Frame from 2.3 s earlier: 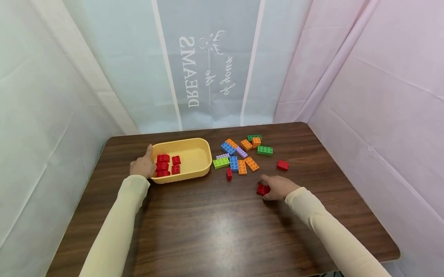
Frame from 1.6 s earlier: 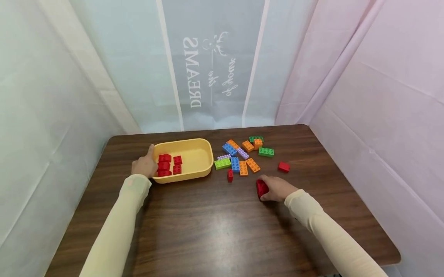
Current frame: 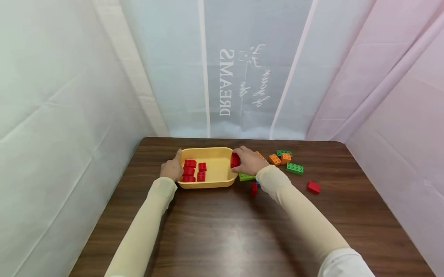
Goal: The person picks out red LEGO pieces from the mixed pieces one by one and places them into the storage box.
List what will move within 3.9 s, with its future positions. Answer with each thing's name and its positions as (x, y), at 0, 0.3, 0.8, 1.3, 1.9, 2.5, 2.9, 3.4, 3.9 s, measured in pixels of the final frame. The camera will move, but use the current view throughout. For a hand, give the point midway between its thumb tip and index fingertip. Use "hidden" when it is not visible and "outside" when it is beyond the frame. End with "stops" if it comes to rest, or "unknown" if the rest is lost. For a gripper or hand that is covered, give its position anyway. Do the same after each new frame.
large red LEGO brick: (235, 161) (223, 162) (216, 165) (212, 170) stops
right hand: (235, 162) (223, 164) (216, 168) (213, 173) (210, 168) (229, 160) (254, 162) (292, 170) (319, 188)

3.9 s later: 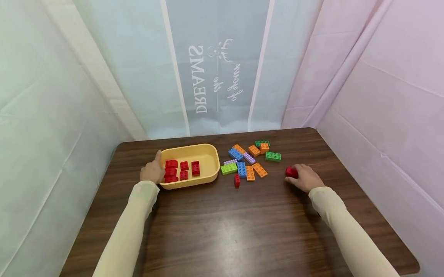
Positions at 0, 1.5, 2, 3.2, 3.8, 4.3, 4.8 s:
small red LEGO brick: (291, 172) (260, 149) (235, 144) (205, 154) hidden hidden (202, 159)
right hand: (294, 174) (265, 151) (239, 145) (205, 154) (200, 155) (200, 158) (216, 157)

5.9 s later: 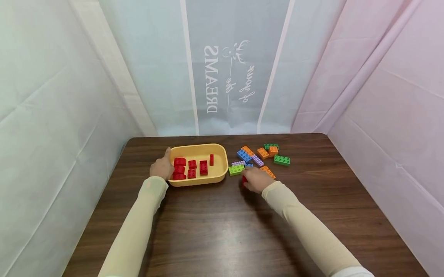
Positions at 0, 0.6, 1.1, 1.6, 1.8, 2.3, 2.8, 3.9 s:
small red LEGO brick: (245, 180) (246, 168) (245, 161) (243, 156) (241, 156) (231, 156) (219, 157) (211, 163)
right hand: (246, 183) (247, 170) (246, 165) (244, 159) (242, 158) (231, 159) (219, 159) (213, 166)

